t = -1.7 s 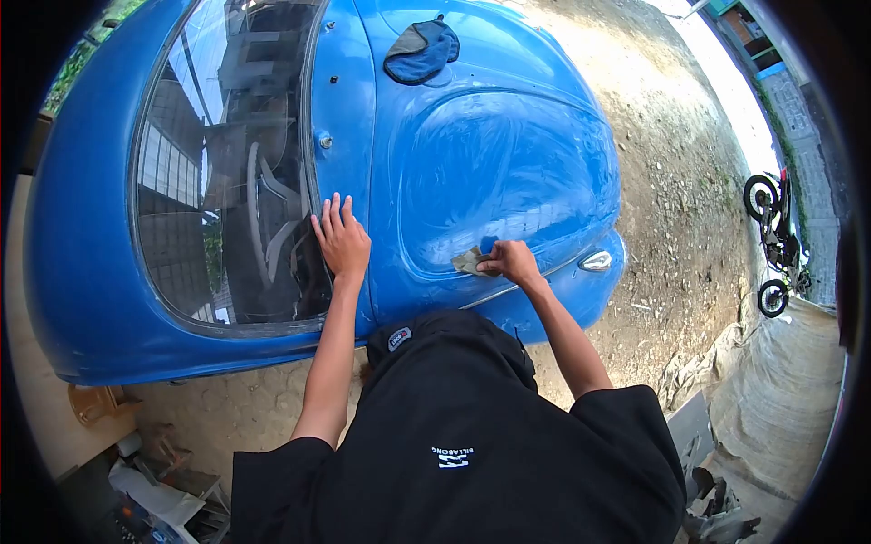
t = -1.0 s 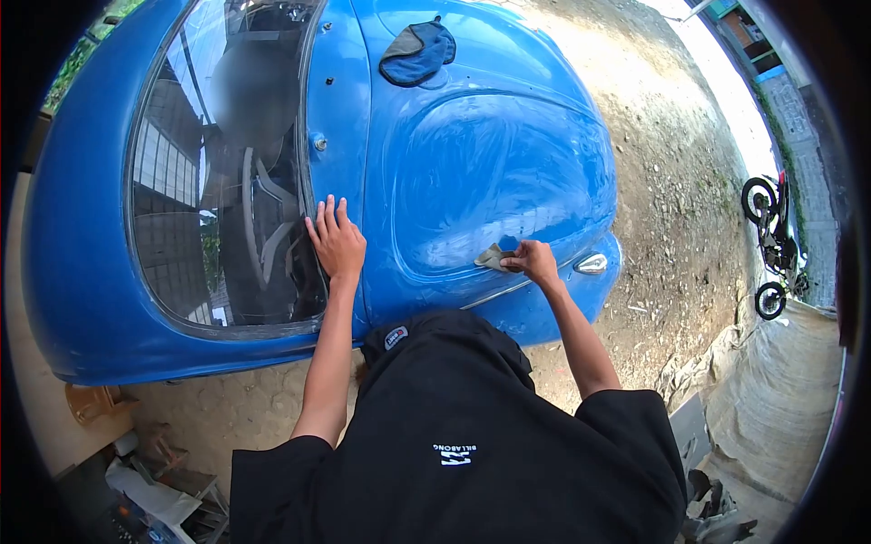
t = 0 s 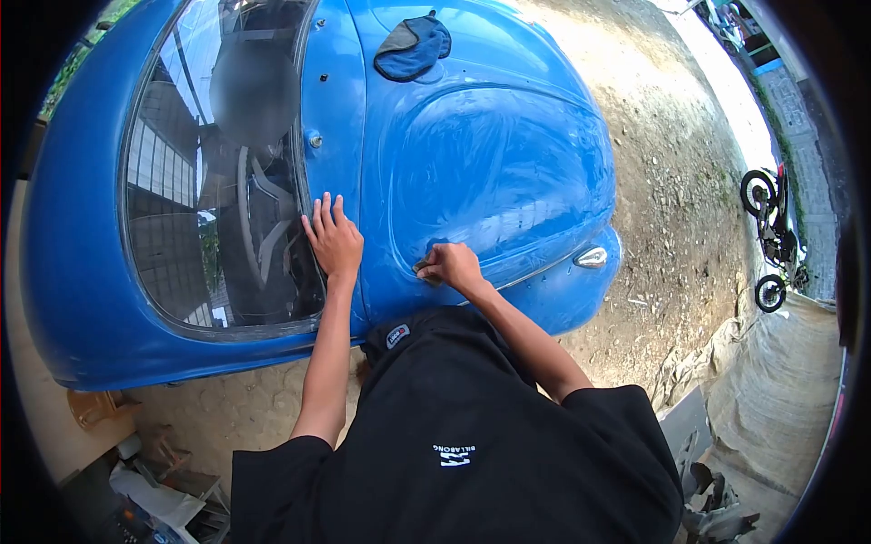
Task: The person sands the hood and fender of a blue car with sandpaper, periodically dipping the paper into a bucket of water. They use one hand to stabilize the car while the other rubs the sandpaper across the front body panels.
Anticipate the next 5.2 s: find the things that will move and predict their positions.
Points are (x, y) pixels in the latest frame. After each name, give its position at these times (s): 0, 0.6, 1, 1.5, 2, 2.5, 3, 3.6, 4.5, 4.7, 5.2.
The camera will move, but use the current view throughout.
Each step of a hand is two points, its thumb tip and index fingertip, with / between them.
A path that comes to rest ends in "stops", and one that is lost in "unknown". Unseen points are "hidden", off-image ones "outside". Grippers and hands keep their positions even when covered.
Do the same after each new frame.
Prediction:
olive-gray sandpaper sheet: (426, 269) (465, 259) (442, 263) (436, 263) (509, 250) (448, 268) (542, 202) (434, 216) (463, 338) (519, 393) (493, 419)
right hand: (425, 276)/(440, 264) (465, 268)/(483, 258) (451, 271)/(468, 260) (433, 276)/(450, 263) (513, 253)/(534, 250) (440, 274)/(461, 263) (546, 209)/(557, 213) (413, 242)/(420, 219) (457, 352)/(461, 336) (520, 389)/(526, 390) (490, 420)/(499, 412)

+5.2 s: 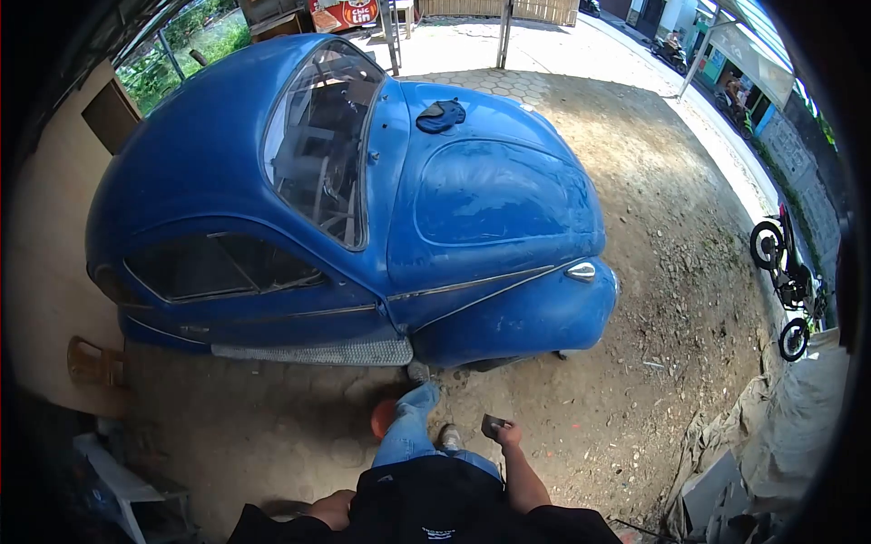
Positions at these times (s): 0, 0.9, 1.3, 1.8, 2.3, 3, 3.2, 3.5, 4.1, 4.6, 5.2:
olive-gray sandpaper sheet: (493, 427) (411, 436) (392, 428) (397, 421) (574, 431) (456, 244) (395, 242) (402, 186) (424, 178) (423, 203) (413, 170)
left hand: (363, 489)/(365, 490) (330, 482)/(324, 474) (328, 490)/(321, 480) (346, 478)/(338, 471) (379, 437)/(379, 437) (381, 347)/(383, 345) (380, 297)/(383, 294) (374, 266)/(376, 263) (388, 233)/(388, 226) (404, 169)/(402, 155) (401, 171)/(396, 157)
right hand: (489, 426)/(500, 422) (410, 433)/(411, 430) (388, 426)/(387, 424) (405, 419)/(403, 418) (569, 423)/(573, 422) (446, 248)/(451, 236) (404, 250)/(397, 233) (398, 201)/(401, 184) (421, 194)/(417, 178) (423, 221)/(417, 203) (415, 183)/(409, 173)

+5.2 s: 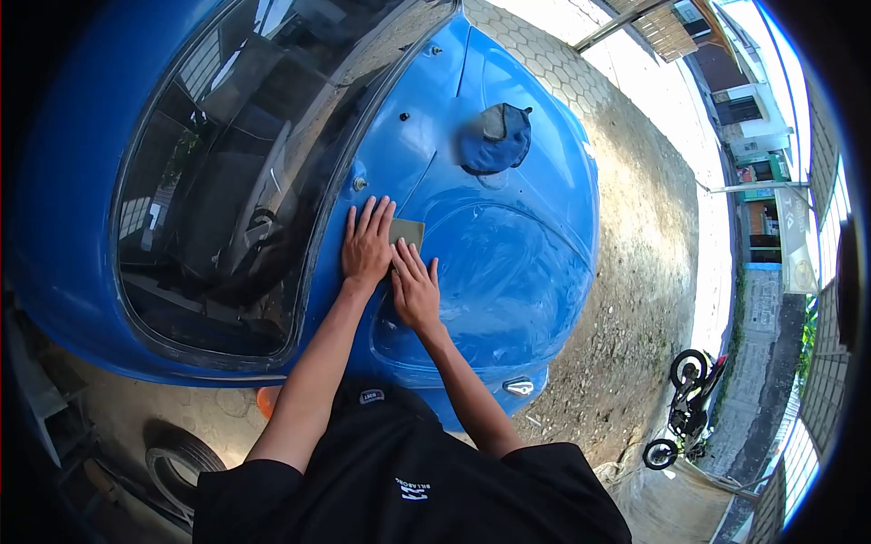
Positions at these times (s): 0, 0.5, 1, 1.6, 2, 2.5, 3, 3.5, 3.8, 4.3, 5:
olive-gray sandpaper sheet: (406, 239) (425, 221) (409, 199) (487, 254) (510, 360) (508, 369) (519, 367) (532, 369) (482, 339) (459, 328) (553, 317)
left hand: (387, 229)/(391, 201) (382, 227)/(391, 205) (383, 228)/(390, 206) (384, 229)/(391, 207) (385, 230)/(392, 211) (453, 314)/(472, 298) (452, 313)/(470, 297) stops
right hand: (398, 268)/(398, 241) (427, 246)/(425, 220) (424, 225)/(414, 203) (470, 282)/(474, 259) (485, 369)/(499, 356) (484, 372)/(500, 363) (494, 362)/(509, 358) (513, 364)/(524, 360) (467, 358)/(482, 341) (458, 349)/(465, 330) (534, 325)/(544, 312)

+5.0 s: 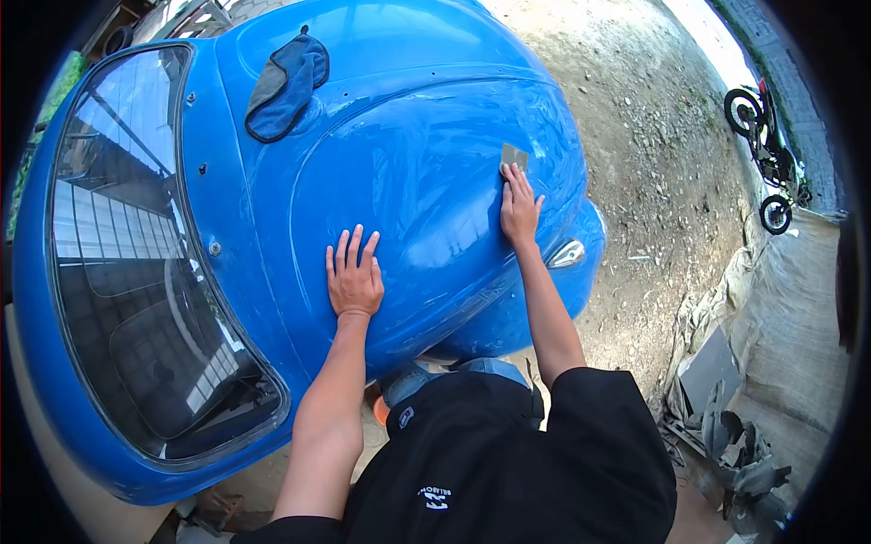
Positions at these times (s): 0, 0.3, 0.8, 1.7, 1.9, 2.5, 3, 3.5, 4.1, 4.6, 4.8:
olive-gray sandpaper sheet: (513, 163) (406, 228) (421, 176) (369, 155) (447, 98) (309, 179) (344, 113) (366, 107) (415, 144) (397, 204) (399, 200)
right hand: (500, 189)/(499, 167) (433, 244)/(416, 225) (450, 209)/(433, 194) (401, 180)/(382, 170) (432, 124)/(430, 108) (339, 186)/(321, 178) (345, 150)/(334, 136) (360, 140)/(355, 124) (446, 151)/(439, 131) (404, 216)/(406, 198) (380, 212)/(393, 175)

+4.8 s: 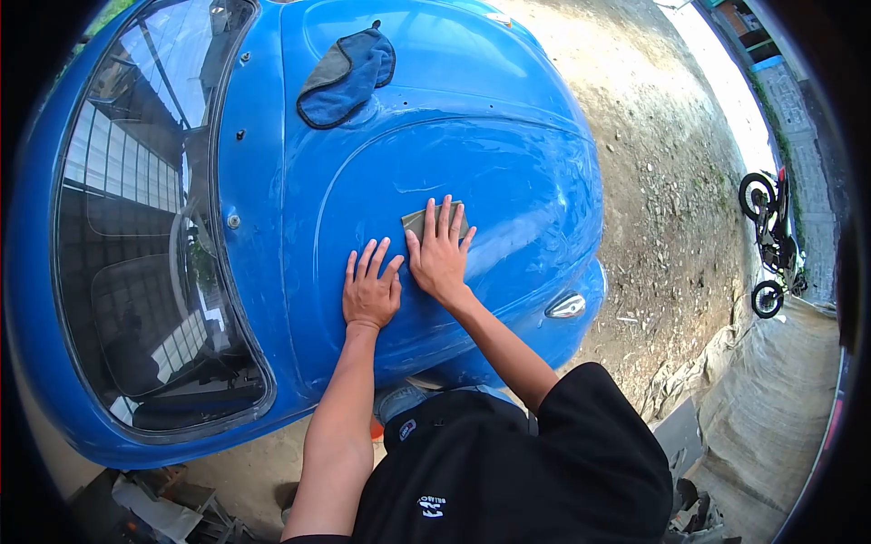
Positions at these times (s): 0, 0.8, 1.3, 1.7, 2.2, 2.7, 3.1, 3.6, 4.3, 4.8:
olive-gray sandpaper sheet: (434, 223) (515, 155) (516, 263) (513, 269) (489, 443) (402, 525) (371, 543) outside (370, 472) (359, 428)
left hand: (394, 275)/(401, 258) (393, 276)/(401, 259) (392, 275)/(399, 258) (394, 274)/(399, 256) (461, 382)/(454, 350) (397, 514)/(400, 505) (359, 542)/(360, 528) outside (323, 513)/(314, 503) (325, 504)/(317, 496)
right hand: (413, 230)/(434, 198) (499, 155)/(526, 143) (498, 279)/(521, 256) (506, 298)/(515, 276) (508, 448)/(502, 432) (423, 524)/(416, 512) outside/(391, 536) outside (369, 472)/(373, 469) (358, 428)/(357, 422)

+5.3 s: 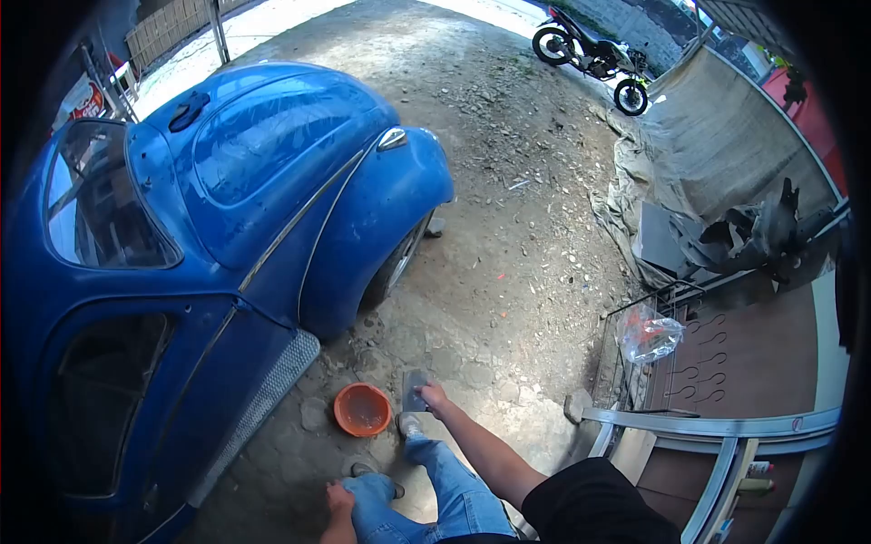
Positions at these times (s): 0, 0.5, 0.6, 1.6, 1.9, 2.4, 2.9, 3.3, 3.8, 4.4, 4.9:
olive-gray sandpaper sheet: (416, 389) (558, 416) (540, 472) (422, 170) (381, 150) (337, 113) (331, 99) (331, 100) (327, 92) (325, 83) (326, 73)
left hand: (349, 488)/(339, 483) (355, 447)/(356, 446) (355, 459)/(356, 459) (298, 163)/(302, 164) (303, 159)/(310, 169) (307, 111)/(311, 121) outside outside (282, 110)/(276, 107) stops
right hand: (415, 387)/(413, 382) (555, 419)/(567, 413) (541, 465)/(547, 464) (427, 171)/(425, 165) (387, 150)/(382, 146) (348, 119)/(336, 109) (332, 107)/(325, 98) (333, 109)/(326, 100) (327, 100)/(322, 92) (326, 90)/(320, 86) (323, 80)/(320, 77)

